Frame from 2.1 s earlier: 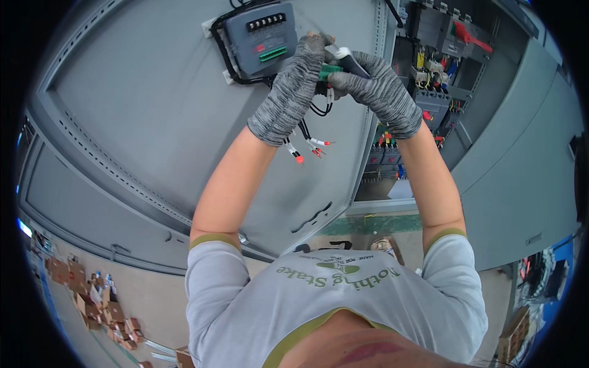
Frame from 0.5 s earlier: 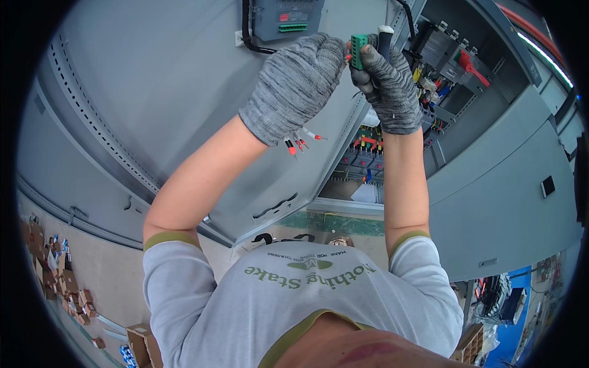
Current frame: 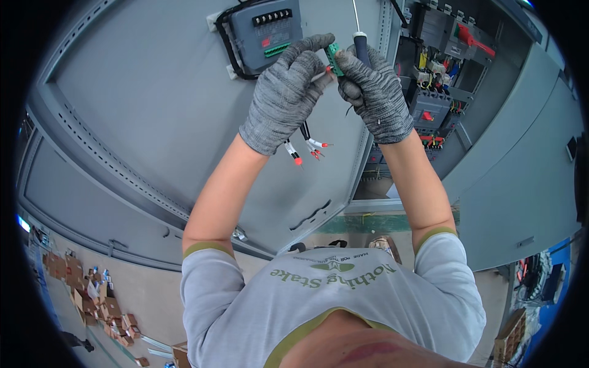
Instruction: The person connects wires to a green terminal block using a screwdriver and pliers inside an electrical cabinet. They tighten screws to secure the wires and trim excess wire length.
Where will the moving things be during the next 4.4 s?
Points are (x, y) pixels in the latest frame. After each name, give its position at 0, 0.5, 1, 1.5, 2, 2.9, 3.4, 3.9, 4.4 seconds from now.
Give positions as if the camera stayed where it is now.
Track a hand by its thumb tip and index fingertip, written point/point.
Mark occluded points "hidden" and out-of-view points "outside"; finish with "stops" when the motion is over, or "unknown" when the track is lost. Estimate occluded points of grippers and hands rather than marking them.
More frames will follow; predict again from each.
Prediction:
green terminal block: (335, 60) (337, 64) (325, 70) (329, 69) (331, 70) (340, 66) (337, 63) (354, 68) (399, 62)
screwdriver with navy and white handle: (360, 40) (361, 44) (380, 79) (407, 92) (401, 84) (410, 69) (407, 69) (389, 66) (400, 115)
black wire with red ferrule: (324, 73) (327, 77) (313, 84) (318, 83) (322, 82) (325, 83) (323, 78) (343, 80) (339, 79)
left hand: (331, 78)/(322, 66) (335, 85)/(323, 75) (328, 88)/(312, 81) (328, 86)/(314, 84) (330, 87)/(317, 81) (335, 83)/(326, 74) (337, 80)/(325, 74) (353, 83)/(343, 76) (339, 91)/(332, 83)
right hand: (337, 52)/(343, 59) (338, 59)/(347, 66) (390, 97)/(391, 83) (428, 108)/(435, 90) (418, 98)/(423, 76) (414, 73)/(419, 24) (429, 78)/(427, 34) (390, 65)/(381, 62) (398, 66)/(389, 70)

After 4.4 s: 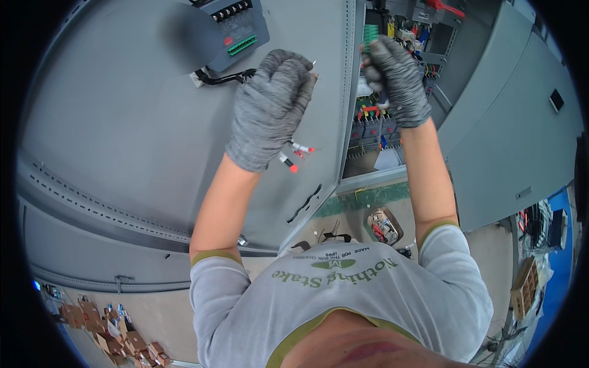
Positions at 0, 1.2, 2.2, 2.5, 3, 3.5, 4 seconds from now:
green terminal block: (371, 37) (415, 207) (396, 210) (407, 212) (408, 211) (406, 212) (402, 212)
screwdriver with navy and white handle: (381, 92) (465, 197) (441, 199) (449, 196) (449, 195) (443, 192) (441, 193)
left hand: (313, 78)/(305, 71) (420, 222)/(415, 193) (399, 218)/(399, 198) (410, 221)/(412, 199) (413, 220)/(413, 198) (412, 221)/(410, 198) (407, 221)/(405, 198)
right hand: (371, 41)/(361, 47) (483, 192)/(491, 182) (457, 188)/(456, 183) (469, 185)/(457, 171) (472, 178)/(458, 162) (465, 177)/(451, 163) (461, 178)/(449, 163)

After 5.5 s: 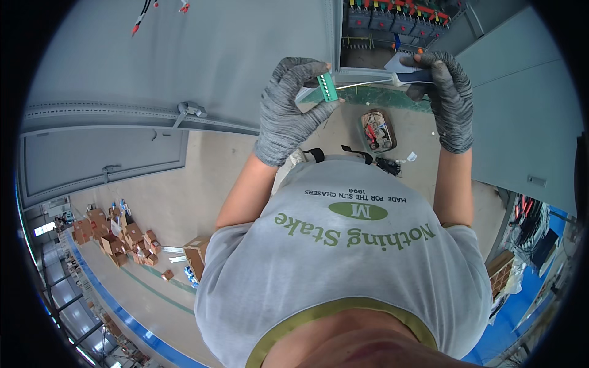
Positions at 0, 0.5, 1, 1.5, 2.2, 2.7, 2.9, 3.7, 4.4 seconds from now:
green terminal block: (328, 87) (324, 80) (348, 101) (444, 186) (496, 246) (513, 254) (518, 259) (525, 277) (523, 277)
screwdriver with navy and white handle: (400, 79) (409, 84) (466, 120) (478, 245) (502, 259) (513, 265) (516, 267) (521, 289) hidden
left hand: (339, 105)/(328, 68) (339, 100)/(322, 63) (352, 121)/(348, 83) (433, 198)/(455, 179) (490, 251)/(502, 241) (508, 259)/(519, 251) (512, 263)/(523, 256) (520, 278)/(530, 277) (518, 279)/(528, 278)
right hand: (434, 67)/(420, 45) (447, 82)/(437, 68) (470, 129)/(487, 103) (481, 247)/(481, 242) (497, 239)/(499, 238) (502, 242)/(504, 243) (516, 260)/(515, 260) (521, 282)/(523, 282) (519, 284)/(522, 282)

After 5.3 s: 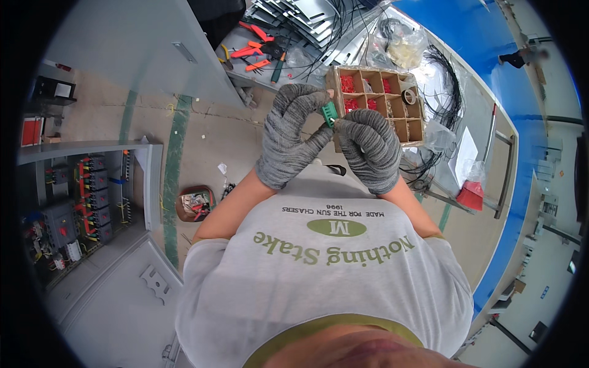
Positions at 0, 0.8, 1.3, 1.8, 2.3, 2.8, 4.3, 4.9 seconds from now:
green terminal block: (329, 114) (310, 106) (252, 111) (243, 104) (266, 143) (338, 224) (288, 341) (290, 352)
screwdriver with navy and white handle: hidden (358, 108) (313, 90) (314, 87) (333, 107) (375, 170) (286, 314) (282, 324)
left hand: (327, 129)/(330, 97) (313, 118)/(310, 86) (264, 122)/(246, 96) (257, 119)/(239, 92) (283, 156)/(258, 128) (348, 225)/(335, 218) (295, 336)/(279, 345) (298, 346)/(282, 357)
right hand: (340, 134)/(339, 125) (332, 108)/(332, 99) (312, 83)/(314, 85) (332, 67)/(331, 63) (366, 88)/(364, 79) (398, 151)/(384, 142) (283, 325)/(260, 307) (279, 336)/(255, 317)

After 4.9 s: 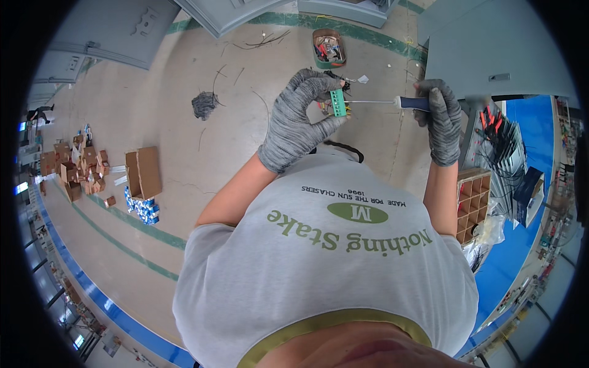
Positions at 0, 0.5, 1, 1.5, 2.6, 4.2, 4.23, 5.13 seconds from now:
green terminal block: (338, 102) (365, 111) (355, 111) (376, 124) (407, 146) (453, 166) stops
screwdriver with navy and white handle: (401, 102) (425, 101) (418, 113) (431, 136) (450, 180) (490, 202) (487, 200) (486, 193)
left hand: (345, 119)/(341, 85) (364, 122)/(361, 91) (361, 129)/(359, 95) (378, 140)/(382, 107) (395, 158)/(422, 141) (445, 176)/(460, 161) (445, 177)/(461, 162) (447, 173)/(467, 157)
right hand: (429, 94)/(421, 74) (452, 103)/(443, 68) (446, 113)/(437, 108) (456, 135)/(447, 133) (467, 187)/(462, 164) (493, 212)/(496, 195) (492, 209)/(492, 193) (494, 202)/(493, 191)

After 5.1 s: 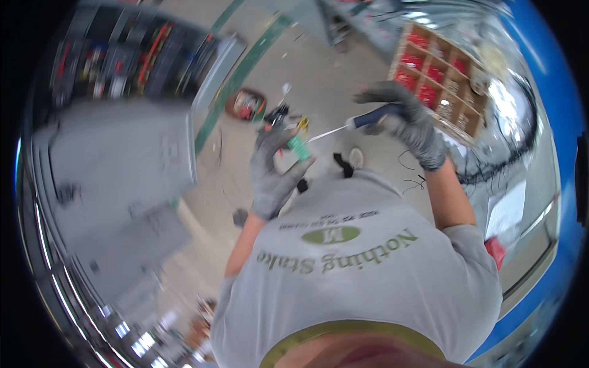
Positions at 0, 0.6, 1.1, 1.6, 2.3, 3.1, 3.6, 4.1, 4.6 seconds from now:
green terminal block: (299, 148) (268, 166) (245, 179) (236, 190) (229, 198) (223, 218) (212, 239) (208, 248) (207, 244)
screwdriver with navy and white handle: (355, 122) (309, 133) (281, 152) (269, 152) (249, 160) (233, 185) (213, 208) (211, 214) (208, 217)
left hand: (309, 161)/(294, 132) (284, 178)/(259, 154) (261, 186)/(236, 168) (251, 197)/(229, 181) (243, 204)/(220, 190) (236, 223)/(214, 213) (224, 243)/(203, 233) (219, 250)/(198, 243) (218, 247)/(198, 238)
right hand: (384, 110)/(372, 95) (327, 116)/(322, 111) (293, 137)/(292, 132) (268, 140)/(262, 104) (243, 149)/(235, 114) (220, 180)/(217, 147) (201, 206)/(192, 175) (200, 214)/(194, 190) (204, 212)/(201, 207)

